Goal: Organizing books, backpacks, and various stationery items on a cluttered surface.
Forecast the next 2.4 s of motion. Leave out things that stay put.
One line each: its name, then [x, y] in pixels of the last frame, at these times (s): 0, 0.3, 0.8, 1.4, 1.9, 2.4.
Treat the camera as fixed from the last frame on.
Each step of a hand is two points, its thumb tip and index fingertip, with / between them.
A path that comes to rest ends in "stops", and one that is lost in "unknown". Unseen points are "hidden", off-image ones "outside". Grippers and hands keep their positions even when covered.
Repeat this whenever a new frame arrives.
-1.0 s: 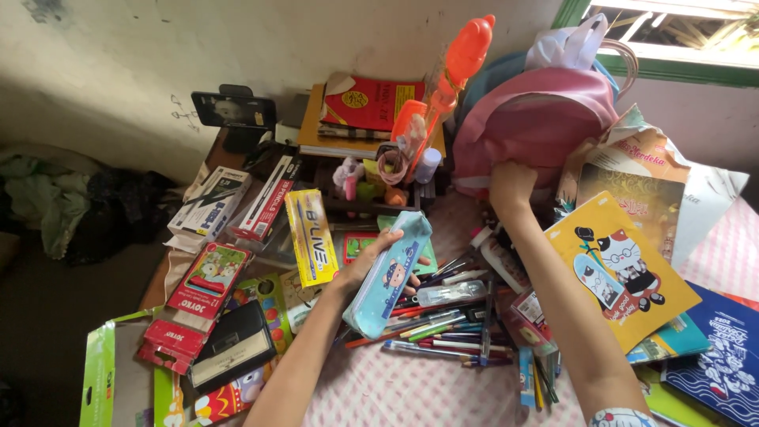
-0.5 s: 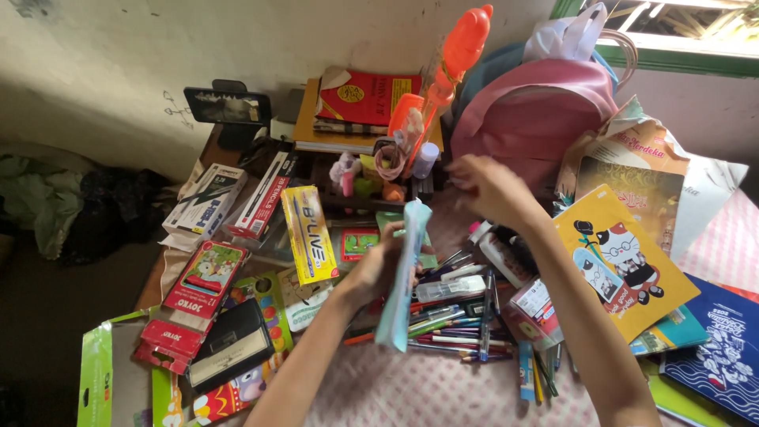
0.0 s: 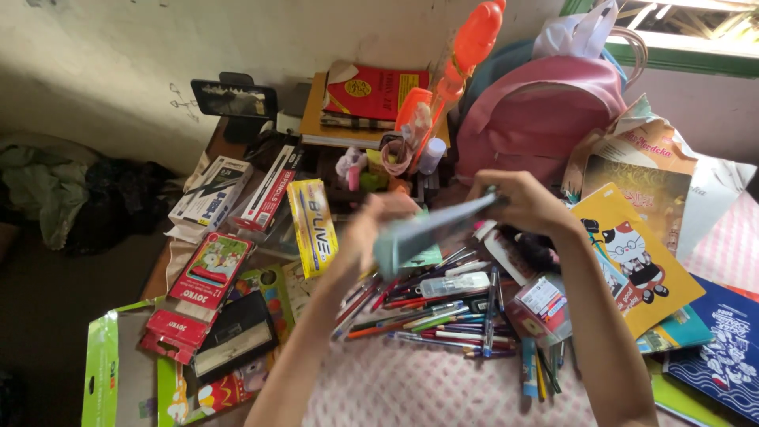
light blue pencil case: [429, 231] [393, 220] [395, 232] stops
white bottle with pink cap: [503, 250] [503, 250] [503, 250] [502, 239] [481, 201] [449, 179]
left hand: [374, 197]/[409, 206] [346, 193]/[362, 192] [391, 260]/[409, 250] [398, 251]/[403, 248] [414, 258]/[420, 233] [409, 265]/[419, 238]
right hand: [475, 218]/[472, 206] [448, 230]/[441, 213] [488, 233]/[479, 203] [487, 235]/[484, 208] [476, 195]/[482, 166] [439, 186]/[451, 153]

